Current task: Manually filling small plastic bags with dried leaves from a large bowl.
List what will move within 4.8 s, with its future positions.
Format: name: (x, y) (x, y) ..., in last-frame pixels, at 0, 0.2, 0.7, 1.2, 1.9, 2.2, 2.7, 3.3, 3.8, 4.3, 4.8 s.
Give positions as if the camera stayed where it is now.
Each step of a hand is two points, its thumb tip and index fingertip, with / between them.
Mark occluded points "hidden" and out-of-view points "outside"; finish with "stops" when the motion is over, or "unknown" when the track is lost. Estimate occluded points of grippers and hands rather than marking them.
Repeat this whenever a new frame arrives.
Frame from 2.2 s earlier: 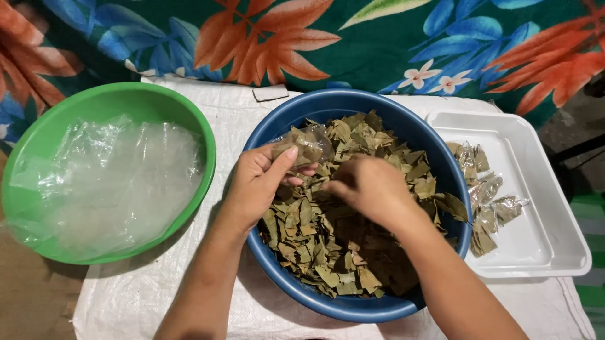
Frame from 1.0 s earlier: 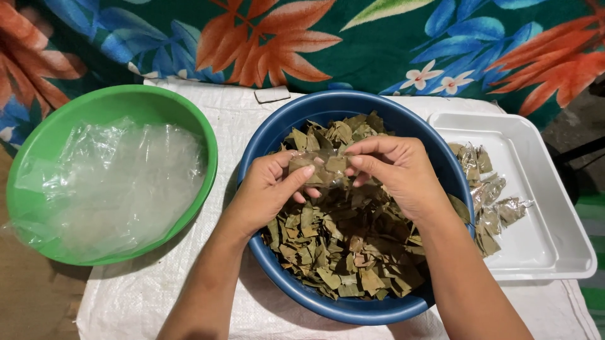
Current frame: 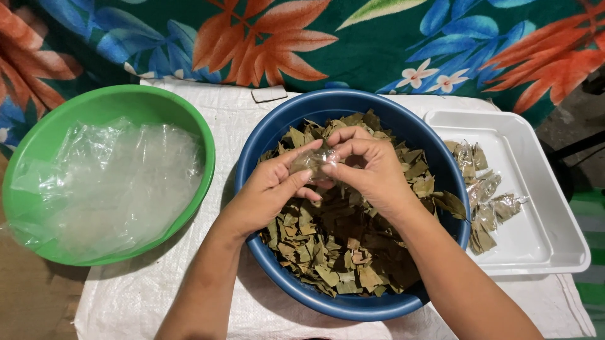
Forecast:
small clear plastic bag of leaves: (312, 164) (309, 160) (306, 157) (308, 162) (308, 164) (309, 171) (314, 173) (316, 173) (314, 173) (293, 143) (300, 150)
dried leaf piece: hidden hidden hidden (357, 156) (339, 163) (340, 170) (327, 174) (323, 172) hidden hidden hidden
left hand: (311, 173)/(325, 140) (303, 163)/(315, 136) (300, 160)/(314, 137) (302, 162)/(317, 140) (303, 166)/(317, 141) (306, 169)/(320, 147) (306, 169)/(322, 142) (318, 179)/(308, 120) (321, 183)/(321, 134) (285, 147)/(276, 110) (296, 157)/(289, 118)
right hand: (321, 171)/(324, 163) (338, 159)/(329, 155) (339, 202)/(334, 196) (363, 157)/(367, 153) (343, 157)/(346, 149) (345, 162)/(345, 156) (338, 171)/(339, 159) (329, 170)/(329, 161) (315, 176)/(332, 181) (329, 187)/(324, 186) (317, 208)/(315, 207)

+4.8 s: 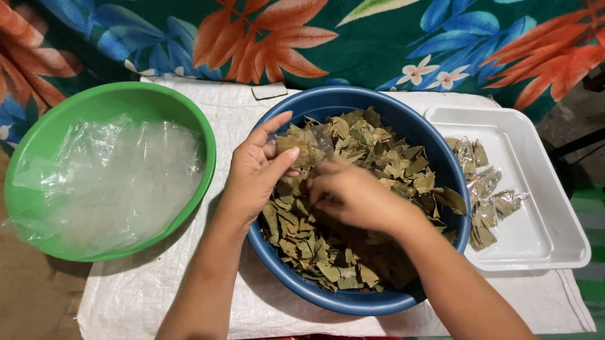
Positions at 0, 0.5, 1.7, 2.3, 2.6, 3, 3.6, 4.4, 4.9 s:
small clear plastic bag of leaves: (301, 146) (302, 146) (311, 164) (323, 161) (325, 165) (312, 161) stops
dried leaf piece: hidden hidden (367, 144) (369, 148) (360, 155) (357, 148) (342, 158) (338, 152) hidden
left hand: (297, 153)/(290, 114) (294, 150)/(286, 113) (307, 167)/(305, 129) (321, 166)/(318, 120) (325, 171)/(327, 128) (314, 160)/(318, 138) (311, 157)/(315, 133) (308, 151)/(310, 124) (314, 156)/(318, 124)
right hand: (318, 204)/(316, 203) (326, 227)/(313, 214) (362, 150)/(355, 139) (354, 152)/(363, 148) (341, 160)/(357, 158) (369, 148)/(358, 144) (352, 163)/(357, 157) (347, 158)/(345, 152) (338, 160)/(342, 149)

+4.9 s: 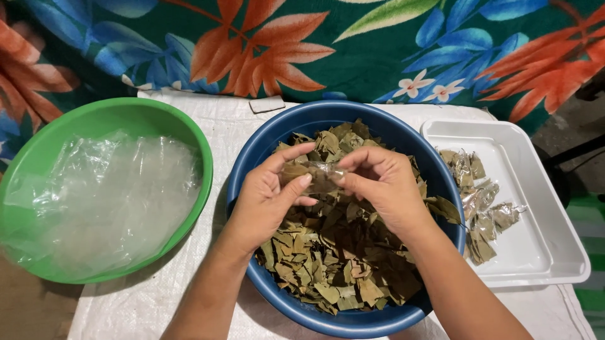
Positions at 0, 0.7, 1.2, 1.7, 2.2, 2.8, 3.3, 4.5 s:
small clear plastic bag of leaves: (310, 177) (315, 191) (317, 195) (326, 192) (308, 182) stops
dried leaf piece: hidden hidden hidden hidden hidden (388, 176) (368, 145) (319, 183)
left hand: (311, 175)/(314, 142) (315, 185)/(323, 147) (310, 180)/(330, 154) (330, 191)/(341, 154) (298, 168)/(311, 151) (302, 172)/(311, 151) (301, 172)/(308, 147) (303, 171)/(306, 146)
right hand: (334, 178)/(339, 166) (318, 197)/(329, 188) (328, 188)/(329, 188) (324, 197)/(337, 185) (372, 163)/(366, 155) (376, 184)/(371, 180) (368, 149)/(359, 121) (327, 178)/(329, 170)

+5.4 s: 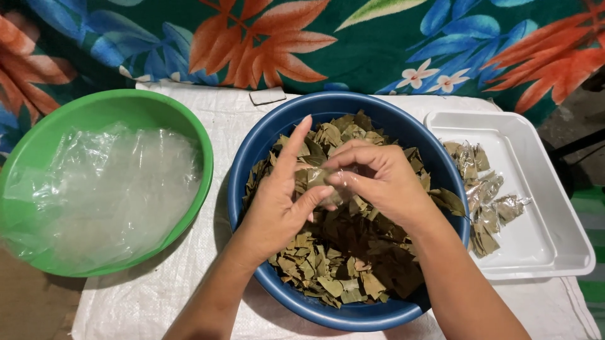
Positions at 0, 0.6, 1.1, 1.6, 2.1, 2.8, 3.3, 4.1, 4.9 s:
small clear plastic bag of leaves: (320, 185) (300, 168) (290, 172) (294, 171) (299, 176) (301, 171) (302, 175) (314, 176) (315, 177)
dried leaf piece: hidden hidden (351, 154) (350, 175) (364, 164) (344, 158) (329, 176) hidden hidden
left hand: (330, 188)/(306, 120) (306, 168)/(283, 111) (301, 171)/(274, 110) (304, 169)/(273, 111) (311, 176)/(293, 117) (309, 172)/(282, 115) (305, 169)/(276, 113) (324, 185)/(292, 116) (325, 181)/(285, 111)
right hand: (329, 177)/(322, 167) (361, 184)/(367, 178) (362, 170)/(367, 169) (365, 168)/(360, 163) (358, 176)/(344, 141) (351, 162)/(361, 158) (336, 175)/(343, 174) (343, 172)/(348, 160) (330, 179)/(332, 179)

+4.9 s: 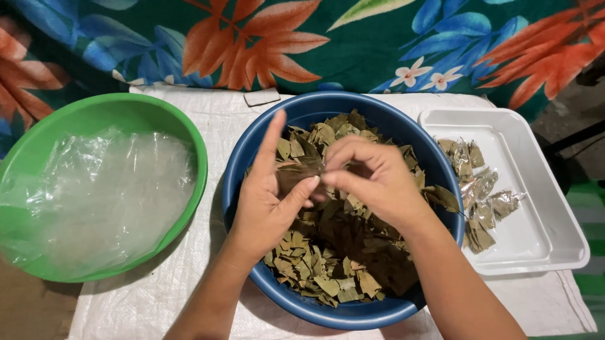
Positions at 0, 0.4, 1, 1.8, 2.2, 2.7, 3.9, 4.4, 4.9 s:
small clear plastic bag of leaves: (301, 177) (499, 131) (493, 225) stops
left hand: (318, 181)/(277, 112) (309, 176)/(271, 114) (308, 178)/(292, 128) (296, 165)/(292, 130) (298, 165)/(295, 134) (154, 164)/(127, 145) (147, 166)/(131, 157) (162, 172)/(128, 149) (132, 111)/(138, 101)
right hand: (323, 179)/(325, 178) (525, 116)/(531, 104) (439, 178)/(421, 170) (365, 191)/(355, 180) (301, 155)/(294, 149) (319, 166)/(320, 163) (362, 164)/(360, 157) (362, 163)/(360, 161) (366, 162)/(363, 158)

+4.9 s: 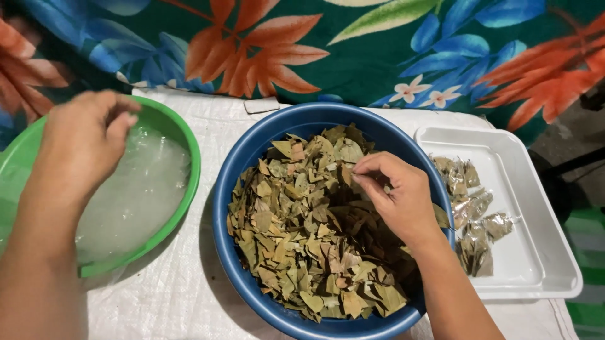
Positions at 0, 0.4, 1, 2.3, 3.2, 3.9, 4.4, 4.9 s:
small clear plastic bag: hidden hidden (155, 166) (298, 157) (305, 164) (293, 171) (296, 171) (301, 165)
dried leaf piece: (351, 177) (363, 166) (362, 171) (372, 150) (316, 160) hidden hidden hidden
brown dried leaf piece: hidden hidden hidden hidden hidden hidden (356, 156) (342, 153)
left hand: (130, 116)/(136, 106) (232, 123)/(244, 97) (160, 178)/(157, 168) (291, 155)/(292, 164) (308, 174)/(309, 155) (305, 174)/(313, 163) (303, 177)/(314, 169) (300, 174)/(307, 183)
right hand: (357, 179)/(355, 174) (356, 173)/(355, 149) (357, 176)/(355, 172) (360, 159)/(359, 140) (338, 163)/(340, 150) (365, 170)/(348, 164) (355, 152)/(358, 144) (338, 159)/(348, 113)

